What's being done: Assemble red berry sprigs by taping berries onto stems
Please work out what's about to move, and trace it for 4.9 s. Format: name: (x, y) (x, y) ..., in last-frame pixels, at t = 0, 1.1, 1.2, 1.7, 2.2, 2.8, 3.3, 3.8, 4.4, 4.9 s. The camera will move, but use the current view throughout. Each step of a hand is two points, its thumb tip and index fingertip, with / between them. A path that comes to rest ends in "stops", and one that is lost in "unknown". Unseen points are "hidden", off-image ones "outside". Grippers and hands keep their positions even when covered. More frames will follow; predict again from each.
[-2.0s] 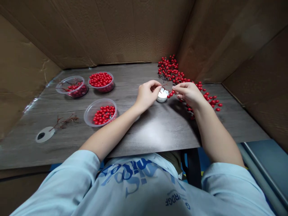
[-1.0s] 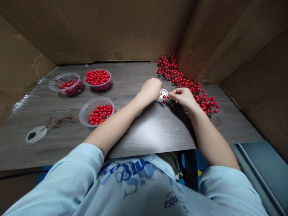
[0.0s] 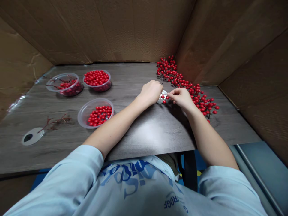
left hand: (159, 91)/(160, 94) (159, 90)/(160, 93) (160, 90)/(160, 93) (160, 90)/(160, 93) (158, 89)/(160, 92) (153, 92)/(155, 93) (157, 94)/(157, 94) (156, 92)/(157, 94) (154, 90)/(157, 90) (153, 94)/(155, 96)

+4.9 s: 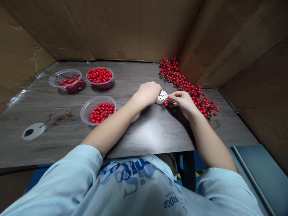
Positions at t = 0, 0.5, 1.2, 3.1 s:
small red berry sprig: (165, 100) (168, 97) (170, 101) (147, 97)
left hand: (156, 94)/(157, 96) (159, 90)/(161, 90) (162, 99)/(160, 99) (150, 103)/(148, 102)
right hand: (167, 96)/(170, 99) (170, 92)/(173, 96) (170, 96)/(174, 100) (98, 116)/(95, 115)

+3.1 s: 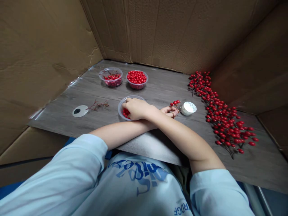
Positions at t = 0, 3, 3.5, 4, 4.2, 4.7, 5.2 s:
single red berry: hidden hidden hidden (167, 105) (184, 110) (187, 113) (184, 115)
right hand: (130, 113)/(126, 111) (143, 108)/(133, 102) (133, 105)/(131, 107) (167, 106)/(166, 105) (185, 112)/(183, 110) (186, 115)/(186, 113) (184, 116)/(184, 115)

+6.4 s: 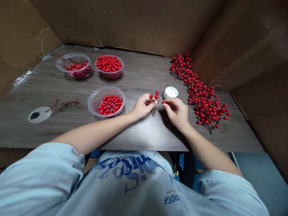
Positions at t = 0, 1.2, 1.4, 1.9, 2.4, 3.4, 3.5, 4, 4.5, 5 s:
single red berry: (163, 103) (163, 103) (163, 103) (162, 102) (161, 101) (162, 109) stops
right hand: (165, 104)/(163, 103) (164, 104)/(162, 103) (164, 104)/(162, 103) (162, 105)/(161, 102) (166, 102)/(167, 99) (165, 103)/(165, 101) stops

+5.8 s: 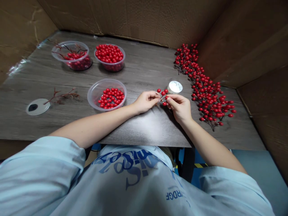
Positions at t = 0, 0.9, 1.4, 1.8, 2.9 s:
single red berry: (165, 104) (164, 103) (164, 97) (164, 98) (166, 102)
single red berry: (167, 98) (166, 97) (173, 94) (172, 95) (168, 96)
left hand: (161, 100)/(161, 101) (162, 99)/(161, 99) (159, 95)/(158, 96) (159, 95)/(158, 95) (160, 98)/(161, 100)
right hand: (166, 98)/(166, 96) (166, 97)/(166, 95) (169, 96)/(172, 91) (169, 97)/(171, 91) (168, 97)/(167, 97)

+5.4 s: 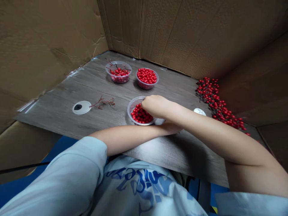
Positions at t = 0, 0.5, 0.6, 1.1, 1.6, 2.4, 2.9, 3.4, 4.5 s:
single red berry: hidden hidden hidden (189, 117) (209, 121) (193, 120) (191, 121) stops
right hand: (145, 107)/(145, 110) (149, 110)/(148, 115) (150, 110)/(148, 114) (193, 115)/(185, 115) (211, 120)/(204, 120) (194, 121)/(192, 119) (193, 121)/(190, 119) (191, 121)/(188, 119) (189, 121)/(188, 119)

